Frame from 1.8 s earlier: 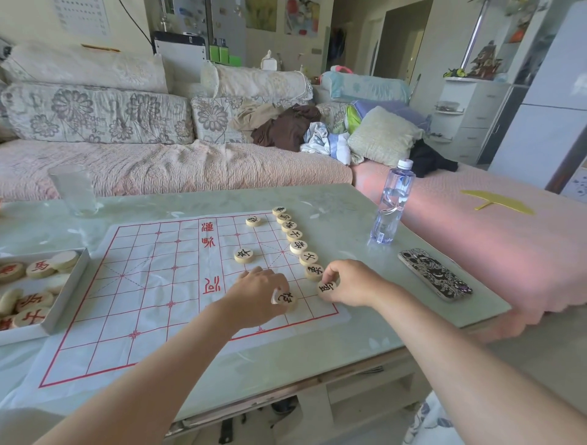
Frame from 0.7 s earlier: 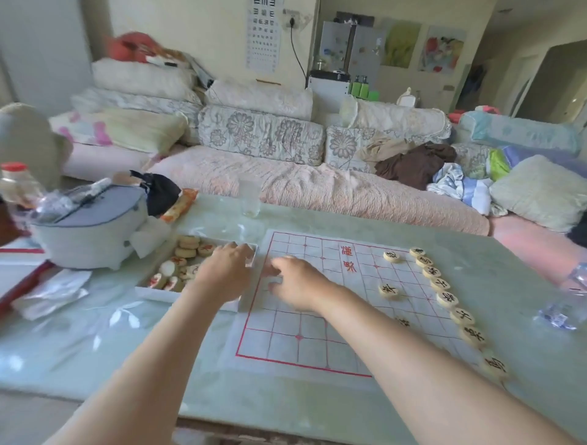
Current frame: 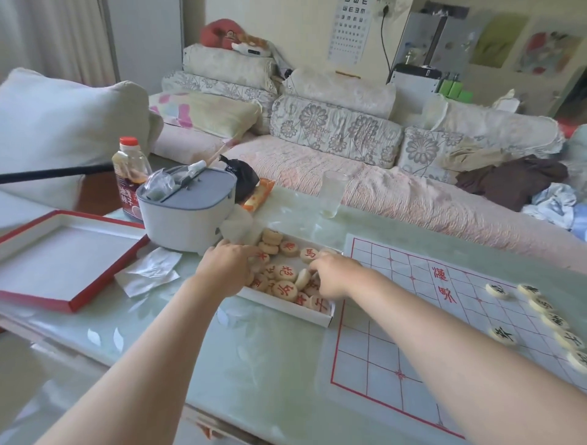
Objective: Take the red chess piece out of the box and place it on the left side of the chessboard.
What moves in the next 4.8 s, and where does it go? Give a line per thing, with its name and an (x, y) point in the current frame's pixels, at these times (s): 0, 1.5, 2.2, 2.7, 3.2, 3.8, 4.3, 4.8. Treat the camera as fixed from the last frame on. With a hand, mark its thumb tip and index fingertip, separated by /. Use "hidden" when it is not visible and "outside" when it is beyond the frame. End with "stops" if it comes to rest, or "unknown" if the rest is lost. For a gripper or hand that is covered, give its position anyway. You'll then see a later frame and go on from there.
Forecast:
red soldier chess piece: hidden (299, 267) (400, 328) (434, 351) (432, 354) stops
black chariot chess piece: hidden (329, 273) (446, 339) (476, 349) (576, 393) outside hidden hidden
left hand: (248, 256)/(261, 246) (311, 273)/(307, 250) (420, 334)/(412, 318) (457, 364)/(450, 335) (565, 394)/(557, 380) outside outside (499, 364)/(500, 350)
right hand: (325, 290)/(307, 275) (323, 283)/(321, 262) (443, 346)/(436, 320) (472, 355)/(464, 326) (568, 407)/(563, 370) outside outside (554, 378)/(542, 370)

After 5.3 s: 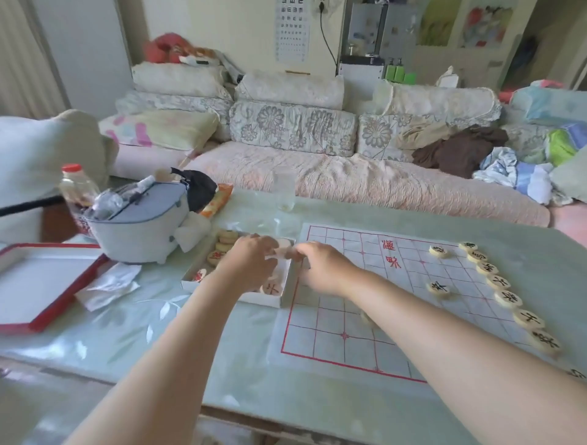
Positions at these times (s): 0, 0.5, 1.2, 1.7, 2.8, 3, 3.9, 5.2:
black soldier chess piece: hidden hidden (208, 224) (193, 238) (258, 243) (274, 246) (373, 251) (417, 259)
red general chess piece: hidden hidden hidden hidden (308, 250) (302, 262) hidden hidden
left hand: (270, 258)/(276, 246) (209, 251)/(206, 238) (205, 224)/(193, 213) (190, 245)/(184, 230) (252, 251)/(255, 227) (267, 247)/(266, 227) (309, 263)/(320, 256) (245, 256)/(255, 243)
right hand: (298, 267)/(286, 257) (244, 234)/(239, 220) (222, 223)/(208, 219) (225, 238)/(225, 235) (304, 254)/(308, 245) (296, 265)/(302, 260) (365, 253)/(375, 249) (281, 260)/(268, 252)

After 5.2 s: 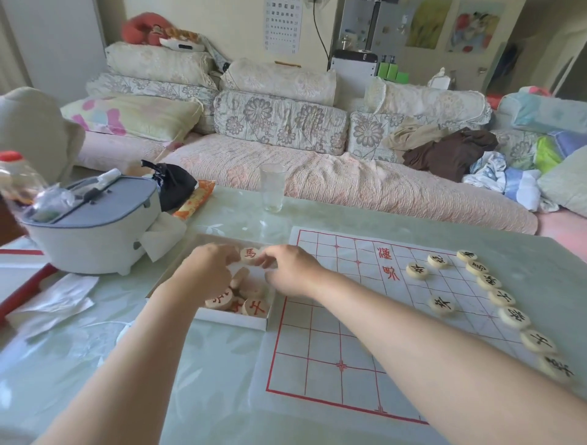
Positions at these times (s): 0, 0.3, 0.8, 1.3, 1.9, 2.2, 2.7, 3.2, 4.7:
red soldier chess piece: hidden (250, 288) (255, 285) (318, 250) (363, 287) (363, 290) stops
red soldier chess piece: hidden hidden (232, 267) (270, 258) (341, 285) (344, 294) (362, 323) (383, 398) (382, 407)
left hand: (225, 267)/(238, 252) (224, 274)/(238, 251) (215, 262)/(231, 249) (261, 253)/(273, 244) (340, 278)/(347, 273) (343, 292)/(342, 283) (361, 316)/(357, 319) (344, 380)/(346, 356) (209, 290)/(227, 275)
right hand: (269, 273)/(254, 264) (250, 291)/(241, 265) (248, 289)/(248, 274) (310, 253)/(315, 247) (362, 287)/(368, 284) (366, 286)/(358, 276) (364, 340)/(366, 321) (401, 426)/(391, 401) (255, 305)/(242, 292)

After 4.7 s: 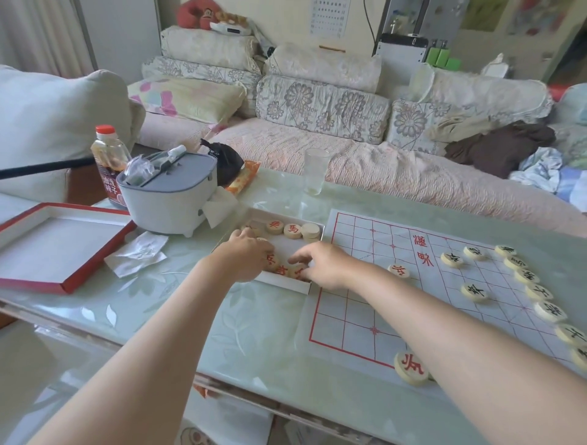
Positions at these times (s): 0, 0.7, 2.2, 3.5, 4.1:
red advisor chess piece: (299, 272) (352, 291) (332, 273) (327, 271) (327, 271)
red soldier chess piece: (270, 260) (303, 256) (396, 241) stops
left hand: (260, 255)/(275, 244) (301, 245)/(304, 240) (340, 254)/(345, 247) (315, 241)/(321, 232) (250, 243)/(262, 228)
right hand: (300, 272)/(288, 260) (348, 303)/(342, 280) (389, 244)/(396, 240) (346, 234)/(339, 234) (287, 230)/(283, 227)

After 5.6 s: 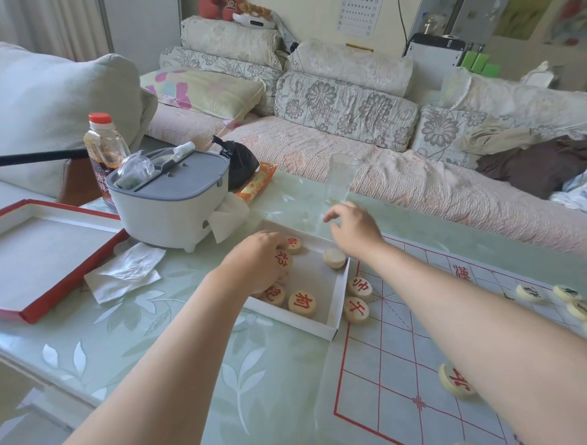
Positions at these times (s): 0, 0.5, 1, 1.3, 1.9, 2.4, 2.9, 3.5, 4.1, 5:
red cannon chess piece: (282, 260) (279, 255) (354, 268) (416, 348) (424, 404) stops
red horse chess piece: (293, 244) (336, 245) (383, 247) (424, 280) (434, 287) (391, 240) (365, 239) stops
red soldier chess piece: hidden hidden hidden (276, 273) (276, 273) (276, 273) (276, 273) (277, 272) (278, 271) (342, 230)
left hand: (275, 261)/(289, 241) (279, 258)/(282, 237) (362, 275)/(362, 253) (435, 369)/(435, 339) (409, 336)/(408, 316) (362, 295)/(365, 282) (364, 281)/(362, 278) (326, 247)/(326, 247) (255, 259)/(266, 249) (284, 244)/(279, 237)
right hand: (337, 222)/(326, 220) (296, 247)/(283, 234) (381, 255)/(376, 235) (423, 290)/(416, 265) (430, 297)/(426, 270) (381, 244)/(389, 236) (362, 225)/(366, 226) (323, 227)/(315, 228) (281, 280)/(270, 272) (336, 238)/(340, 214)

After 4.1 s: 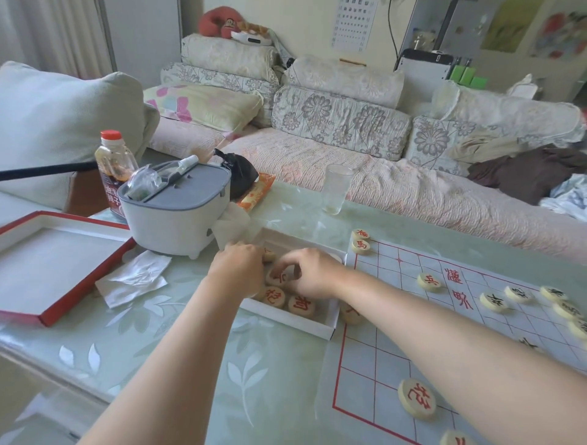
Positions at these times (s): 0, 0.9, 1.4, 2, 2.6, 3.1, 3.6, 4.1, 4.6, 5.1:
red soldier chess piece: (278, 275) (335, 236) (429, 252) (424, 253) (419, 253) stops
red elephant chess piece: hidden hidden (357, 256) (354, 251) (342, 241) hidden hidden hidden hidden (372, 262)
black soldier chess piece: hidden hidden hidden hidden hidden (337, 263) (337, 263) (323, 255) (332, 274) (369, 290)
red elephant chess piece: (301, 305) (301, 305) (301, 305) (301, 305) (301, 305) (301, 305) (301, 305) (301, 305) (303, 307) (331, 296)
left hand: (256, 264)/(266, 255) (284, 249)/(279, 244) (369, 255)/(360, 247) (360, 253)/(356, 234) (334, 248)/(330, 215) (320, 270)/(334, 254) (329, 260)/(332, 251) (314, 242)/(314, 244) (309, 305)/(311, 289) (338, 286)/(337, 277)
right hand: (281, 283)/(271, 276) (333, 243)/(336, 221) (423, 252)/(431, 249) (383, 234)/(379, 237) (332, 240)/(339, 234) (349, 256)/(362, 259) (350, 258)/(339, 254) (323, 270)/(319, 242) (330, 287)/(329, 259) (366, 302)/(363, 271)

